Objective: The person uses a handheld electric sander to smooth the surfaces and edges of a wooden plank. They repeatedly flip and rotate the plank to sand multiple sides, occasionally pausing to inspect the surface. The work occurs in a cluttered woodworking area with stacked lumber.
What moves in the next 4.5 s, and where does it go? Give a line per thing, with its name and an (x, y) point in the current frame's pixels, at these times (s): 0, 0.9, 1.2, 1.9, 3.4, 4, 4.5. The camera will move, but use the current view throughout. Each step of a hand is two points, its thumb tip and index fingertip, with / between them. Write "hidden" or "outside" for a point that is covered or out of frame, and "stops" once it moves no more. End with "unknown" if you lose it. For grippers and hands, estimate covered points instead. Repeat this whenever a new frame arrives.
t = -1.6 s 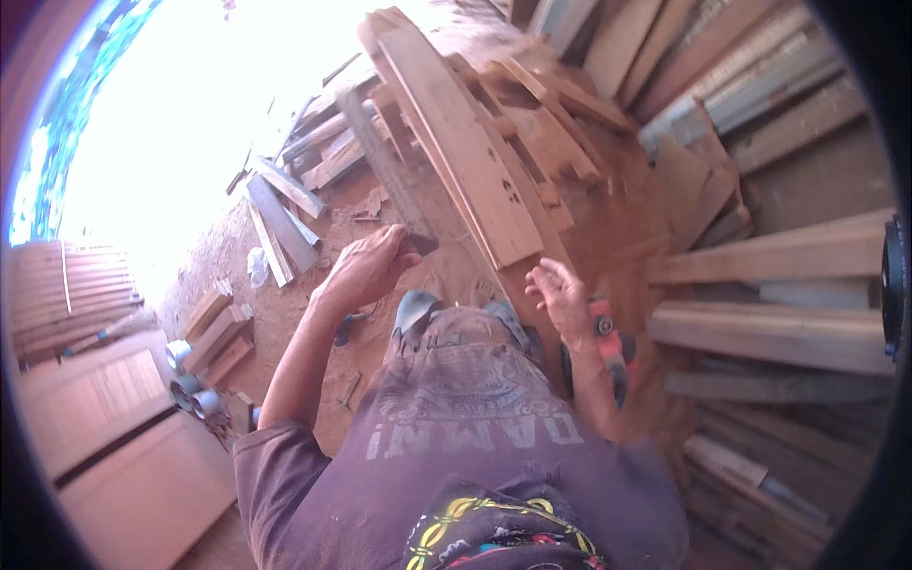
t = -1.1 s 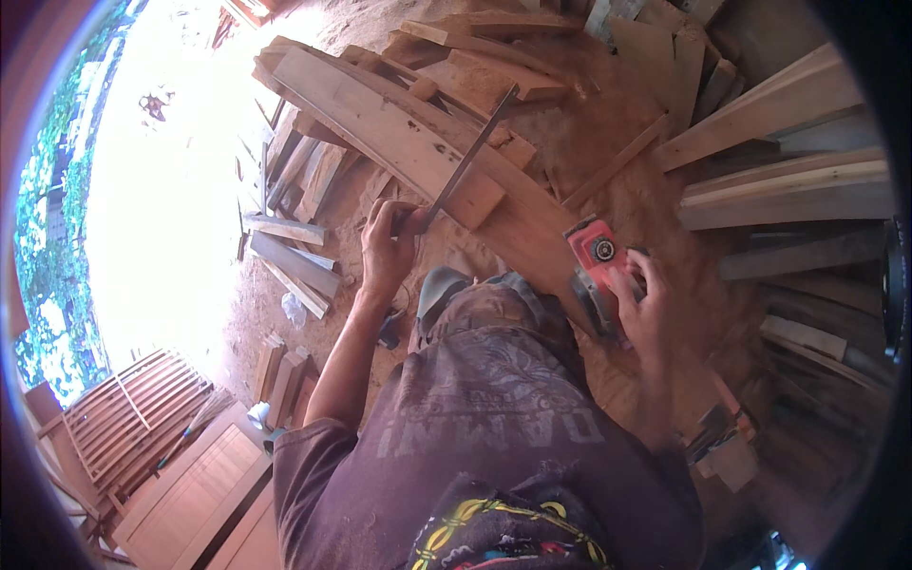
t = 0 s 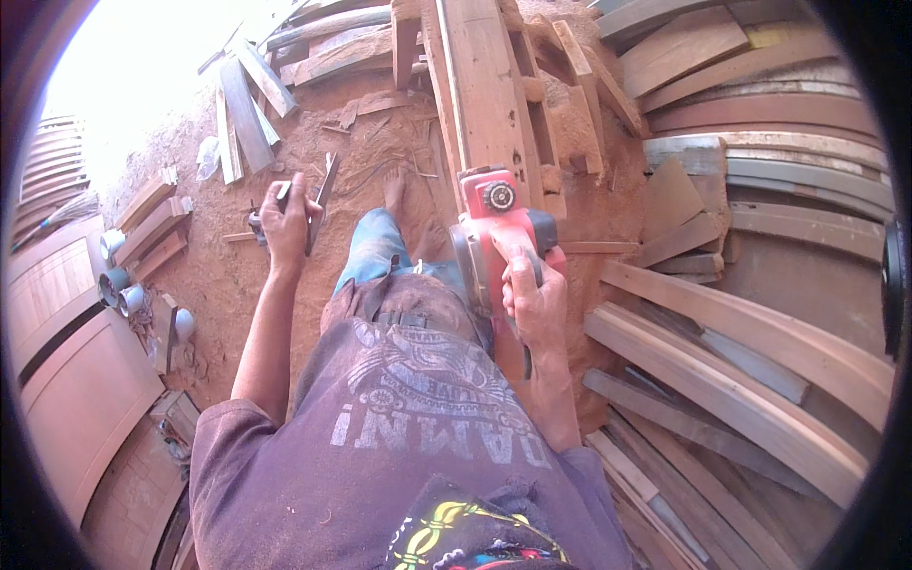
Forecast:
red electric hand planer: (500, 242) (468, 20) outside (527, 209) outside outside (577, 256)
try square with dark handle: (319, 207) (457, 120) (467, 140) (429, 83) hidden (377, 133) (305, 99)
left hand: (302, 173)/(303, 190) (471, 133)/(459, 121) (477, 148)/(463, 134) (450, 84)/(440, 68) (458, 129)/(438, 76) (382, 144)/(381, 120) (291, 90)/(297, 82)
right hand: (514, 252)/(503, 274) outside/(473, 26) outside (552, 225)/(536, 258) outside outside (606, 275)/(571, 279)

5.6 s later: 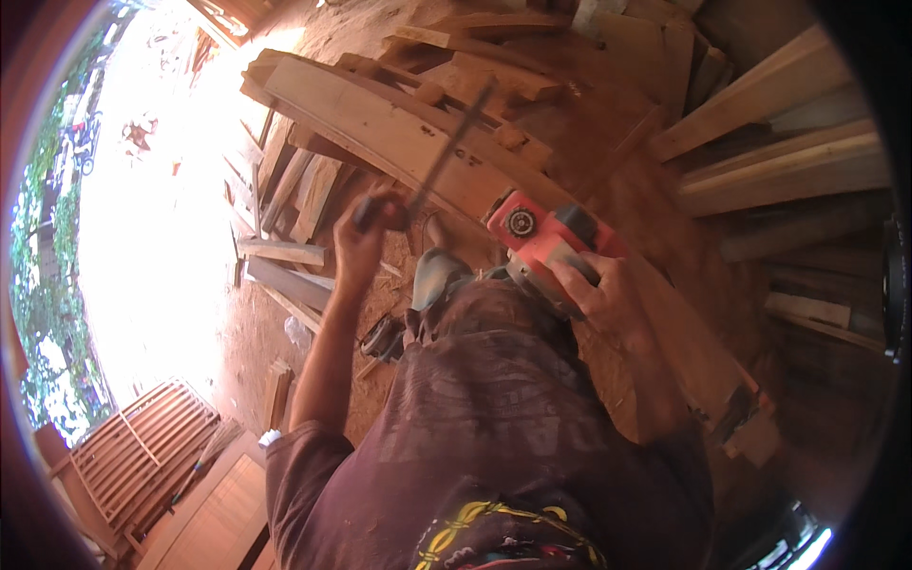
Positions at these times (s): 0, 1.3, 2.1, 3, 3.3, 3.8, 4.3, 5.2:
red electric hand planer: (553, 252) (363, 116) (274, 83) (601, 212) (619, 264) (607, 271) (562, 228) (521, 207)
try square with dark handle: (432, 175) (288, 86) (283, 211) (472, 206) (475, 204) (416, 174) (296, 83) (268, 183)
left hand: (391, 203)/(396, 193) (269, 103)/(274, 100) (268, 235)/(271, 233) (430, 242)/(431, 228) (444, 234)/(446, 225) (382, 207)/(383, 195) (271, 107)/(275, 98) (260, 196)/(260, 193)
right hand: (558, 263)/(565, 271) (359, 110)/(383, 127) (253, 66)/(269, 74) (620, 206)/(610, 229) (637, 260)/(624, 274) (621, 275)/(609, 284) (589, 245)/(580, 256) (544, 209)/(552, 242)

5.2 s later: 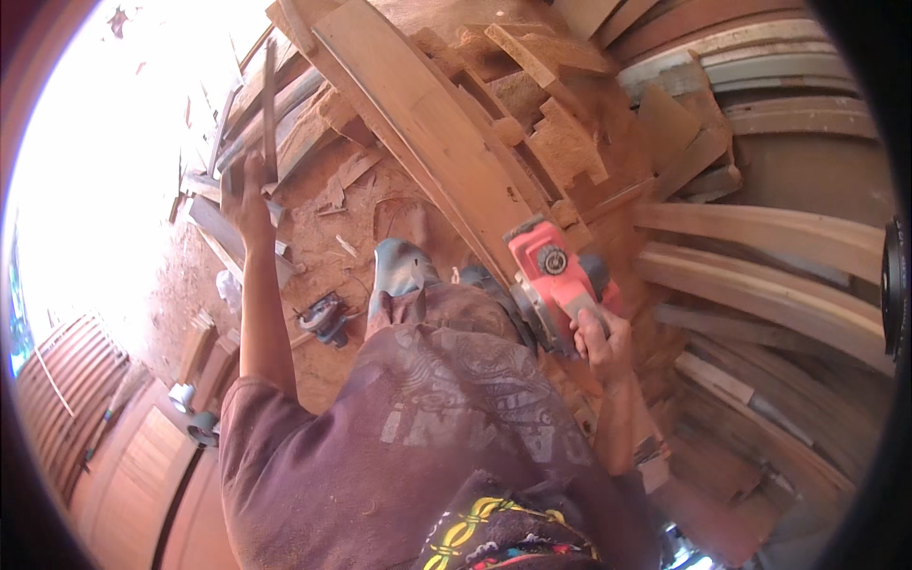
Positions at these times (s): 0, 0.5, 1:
red electric hand planer: (560, 289) (509, 208) (401, 72)
try square with dark handle: (269, 142) (419, 242) hidden
left hand: (256, 158)/(256, 152) (437, 234)/(429, 230) (488, 231)/(458, 218)
right hand: (584, 306)/(573, 326) (529, 200)/(529, 233) (392, 26)/(395, 54)

